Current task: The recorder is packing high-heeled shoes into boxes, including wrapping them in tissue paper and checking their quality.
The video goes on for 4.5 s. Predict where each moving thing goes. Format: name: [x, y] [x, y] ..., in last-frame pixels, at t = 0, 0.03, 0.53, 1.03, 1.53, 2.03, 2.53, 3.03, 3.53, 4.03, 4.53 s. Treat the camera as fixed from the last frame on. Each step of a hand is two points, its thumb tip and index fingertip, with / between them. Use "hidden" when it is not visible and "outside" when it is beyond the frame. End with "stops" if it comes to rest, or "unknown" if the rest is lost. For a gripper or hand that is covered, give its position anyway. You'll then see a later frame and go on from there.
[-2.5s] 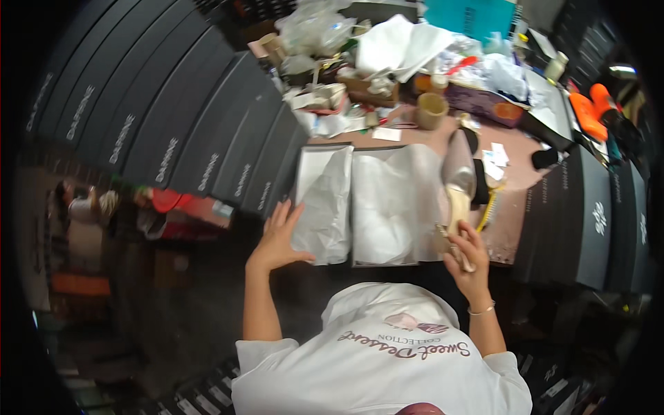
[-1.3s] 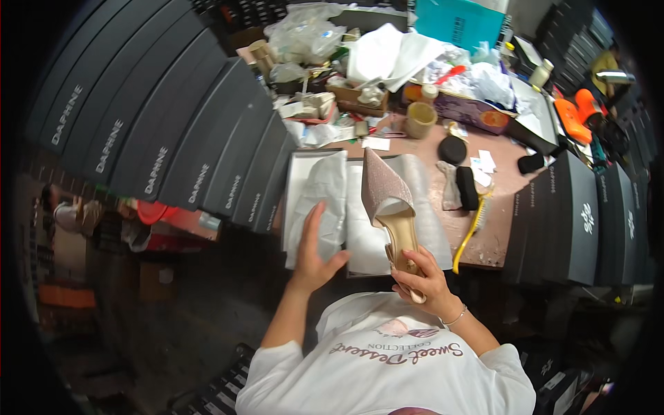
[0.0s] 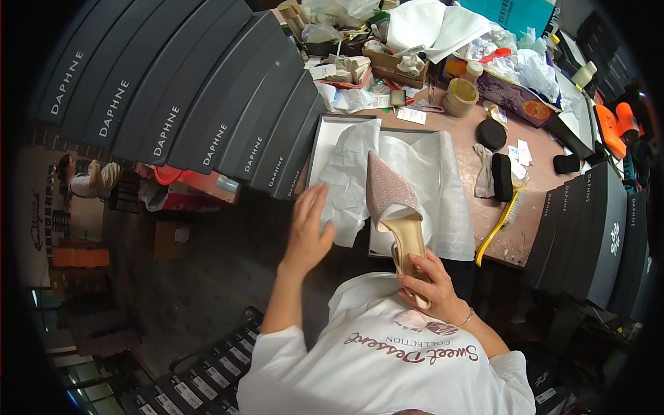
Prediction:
pink glitter high-heeled shoe: [399, 221] [401, 220] [403, 213] [416, 211] [432, 226] [418, 202] [433, 212] [456, 204] hidden hidden hidden
white tissue shoe bag: [348, 178] [348, 178] [340, 185] [348, 181] [344, 189] [366, 177] [371, 166] [454, 193] [377, 199] [404, 190] [408, 182]
left hand: [335, 224]/[329, 187] [325, 230]/[320, 194] [303, 227]/[305, 209] [338, 186]/[344, 172] [360, 171]/[363, 160] [349, 177]/[351, 161] [388, 183]/[389, 167] [458, 270]/[474, 258] [355, 229]/[351, 204] [379, 160]/[374, 140] [426, 200]/[417, 183]
right hand: [403, 293]/[400, 281] [403, 292]/[400, 279] [404, 291]/[402, 276] [419, 288]/[420, 267] [473, 286]/[456, 265] [467, 205]/[437, 195] [486, 219]/[463, 211] [469, 217]/[452, 198] [376, 264]/[369, 243] [406, 241]/[417, 198] [516, 179]/[522, 166]

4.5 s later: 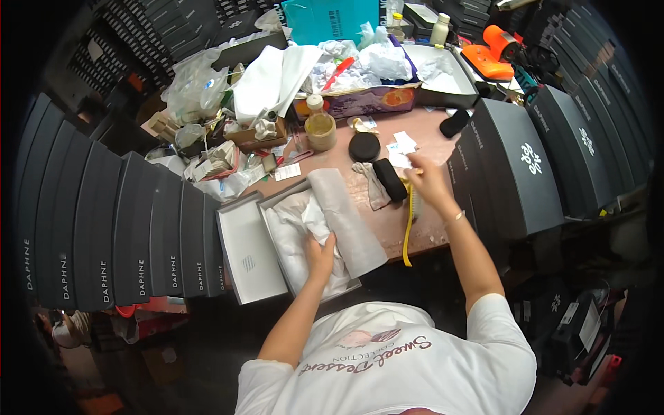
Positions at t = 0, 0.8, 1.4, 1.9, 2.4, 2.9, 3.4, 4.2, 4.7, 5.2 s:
white tissue shoe bag: [309, 230] [286, 244] [248, 252] [263, 256] [309, 243] [304, 234] hidden hidden hidden hidden
white foam wrapping sheet: [348, 221] [358, 226] [352, 229] [329, 231] [353, 221] [304, 227] hidden hidden hidden hidden
dark grey shoebox: [309, 241] [309, 241] [309, 241] [309, 241] [309, 241] [309, 241] [313, 243] [290, 248] [324, 274] [324, 274]
dark grey shoebox lid: [249, 250] [249, 250] [249, 250] [249, 250] [249, 250] [251, 246] [309, 229] [298, 237] [326, 266] [326, 266]
stack of four dark shoeboxes: [573, 147] [573, 147] [573, 147] [573, 147] [573, 147] [573, 147] [573, 147] [573, 147] [573, 147] [552, 163]
left hand: [335, 237]/[322, 225] [271, 247]/[287, 236] [237, 271]/[248, 248] [259, 269]/[272, 254] [331, 228]/[315, 218] [283, 268]/[278, 262] [287, 275]/[284, 261] [281, 263]/[271, 247] [385, 249]/[380, 211] [509, 187]/[505, 142]
right hand: [406, 176]/[407, 160] [381, 220]/[381, 194] [333, 287]/[321, 273] [345, 243]/[333, 220] [383, 271]/[378, 269] [304, 271]/[297, 240] [344, 226]/[339, 209] [309, 253]/[317, 214] [519, 255]/[517, 250] [519, 233]/[515, 226]

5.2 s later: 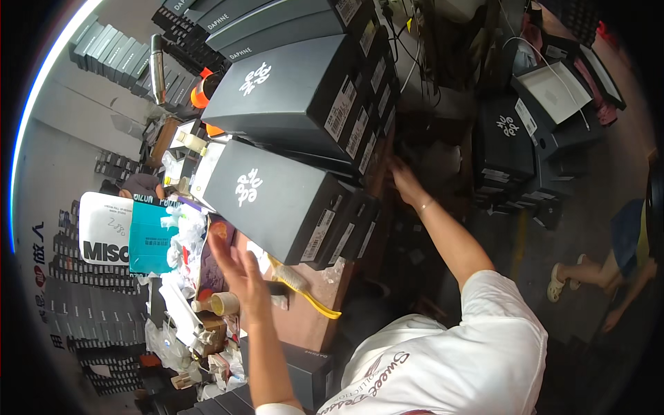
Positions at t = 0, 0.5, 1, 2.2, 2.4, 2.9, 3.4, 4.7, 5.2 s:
stack of four dark shoeboxes: [306, 104] [307, 114] [371, 126] [516, 109] outside [246, 110] [238, 110] [171, 175] [259, 64]
stack of three dark shoeboxes: [285, 202] [285, 202] [285, 202] [285, 202] [285, 202] [285, 202] [285, 202] [334, 223] [329, 139]
left hand: [251, 250]/[216, 233] [308, 138]/[271, 97] [386, 124]/[345, 89] unknown
right hand: [386, 160]/[381, 157] [369, 140]/[382, 126] [426, 166]/[417, 163] [486, 177]/[468, 162] [418, 155]/[389, 139] [405, 175]/[390, 174] [321, 210]/[330, 166] [351, 232]/[373, 191] [354, 177]/[370, 149]

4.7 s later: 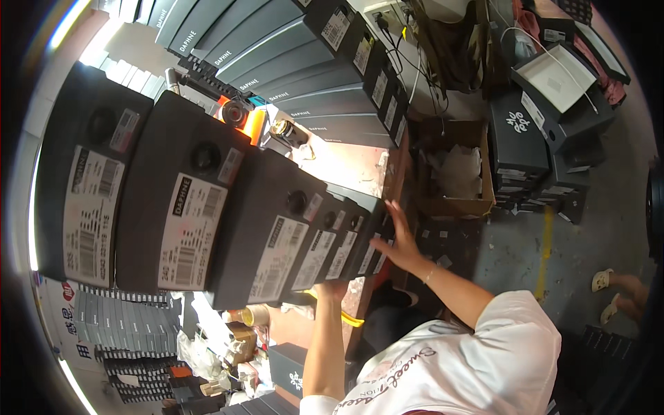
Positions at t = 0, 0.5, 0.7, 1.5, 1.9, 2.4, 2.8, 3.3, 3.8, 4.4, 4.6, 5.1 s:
dark grey shoebox: [289, 373] [289, 373] [289, 373] [323, 367] [316, 345] [331, 220] stops
dark grey shoebox lid: [289, 378] [289, 378] [289, 378] [309, 373] [304, 350] [320, 220] stops
stack of four dark shoeboxes: [197, 202] [264, 90] [257, 104] [224, 203] stops
stack of three dark shoeboxes: [351, 237] [341, 158] [326, 167] [291, 206] stops
dark grey shoebox: hidden hidden hidden hidden hidden hidden hidden hidden hidden [312, 360] [311, 352] [293, 370]
dark grey shoebox lid: hidden hidden hidden hidden hidden hidden hidden hidden hidden [298, 366] [296, 356] outside
left hand: [314, 254]/[332, 239] [311, 180]/[334, 182] [318, 188]/[332, 190] [338, 399]/[338, 394] [344, 389]/[329, 376] [362, 368]/[349, 347] [357, 369]/[344, 354] [366, 357]/[356, 345] [326, 383]/[310, 371] [315, 363]/[316, 357] [312, 371]/[315, 356] [305, 409]/[295, 403]
right hand: [369, 244]/[388, 203] [371, 190]/[384, 162] [371, 196]/[385, 172] [330, 369]/[321, 354] [342, 351]/[330, 330] [234, 333]/[215, 327] unknown

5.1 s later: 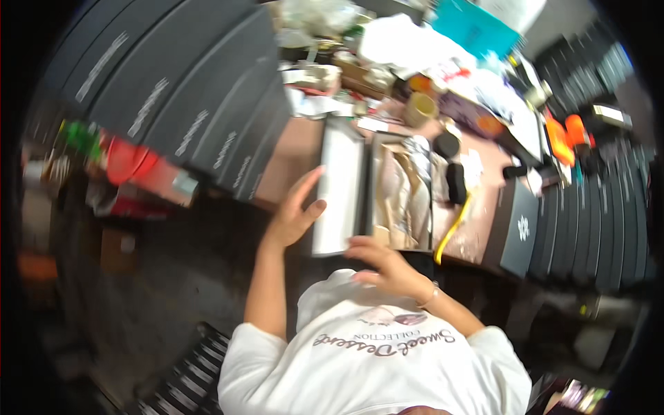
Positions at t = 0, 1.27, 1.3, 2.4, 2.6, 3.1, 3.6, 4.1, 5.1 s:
dark grey shoebox lid: [338, 187] [353, 183] [353, 183] [320, 183] stops
pink glitter high-heeled shoe: [415, 197] [406, 189] [407, 191] [327, 179] stops
crumpled white paper wad: [417, 148] [417, 148] [417, 148] [392, 146] [444, 161] [426, 213] [418, 192] [466, 158] hidden
left hand: [326, 200]/[318, 171] [384, 186]/[391, 155] [386, 188]/[398, 155] [318, 192]/[310, 174] [382, 203]/[387, 191] [396, 222]/[397, 209] [404, 198]/[405, 209] [378, 226]/[388, 217] [362, 193]/[363, 186]
right hand: [366, 270]/[360, 247] [421, 201]/[420, 181] [420, 199]/[418, 179] [389, 160]/[391, 145] [444, 168]/[448, 156] [431, 220]/[436, 207] [430, 200]/[431, 183] [473, 153]/[479, 146] [387, 205]/[391, 209]

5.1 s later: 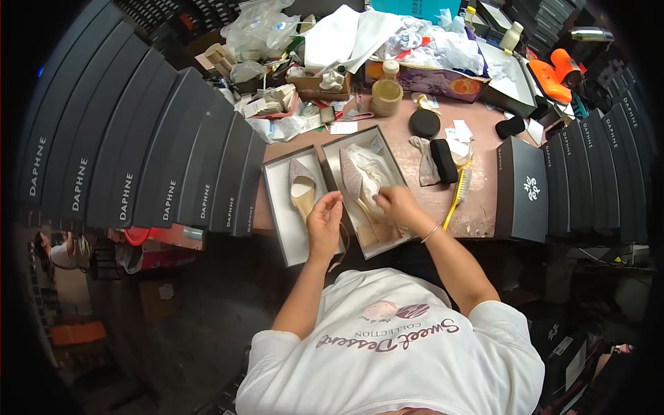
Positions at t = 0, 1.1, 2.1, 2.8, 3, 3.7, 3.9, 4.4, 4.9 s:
pink glitter high-heeled shoe: [361, 197] [361, 197] [361, 197] [361, 197] [361, 197] [361, 197] [361, 197] [408, 170] [409, 167]
white shoe toe insert: hidden hidden hidden [421, 116] [424, 111] [387, 196] [402, 226] [401, 162] [402, 158]
left hand: [338, 203]/[339, 195] [310, 216]/[300, 208] [379, 212]/[377, 198] [380, 215]/[380, 209] [381, 215]/[381, 209] [382, 205]/[382, 192] [388, 219]/[390, 208] [381, 232]/[381, 222] [295, 197]/[302, 200]
right hand: [372, 204]/[380, 206] [374, 203]/[369, 189] [432, 184]/[430, 172] [424, 113]/[430, 104] [430, 108]/[437, 103] [411, 210]/[403, 197] [423, 221]/[416, 211] [408, 173]/[409, 174] [408, 187]/[418, 188]

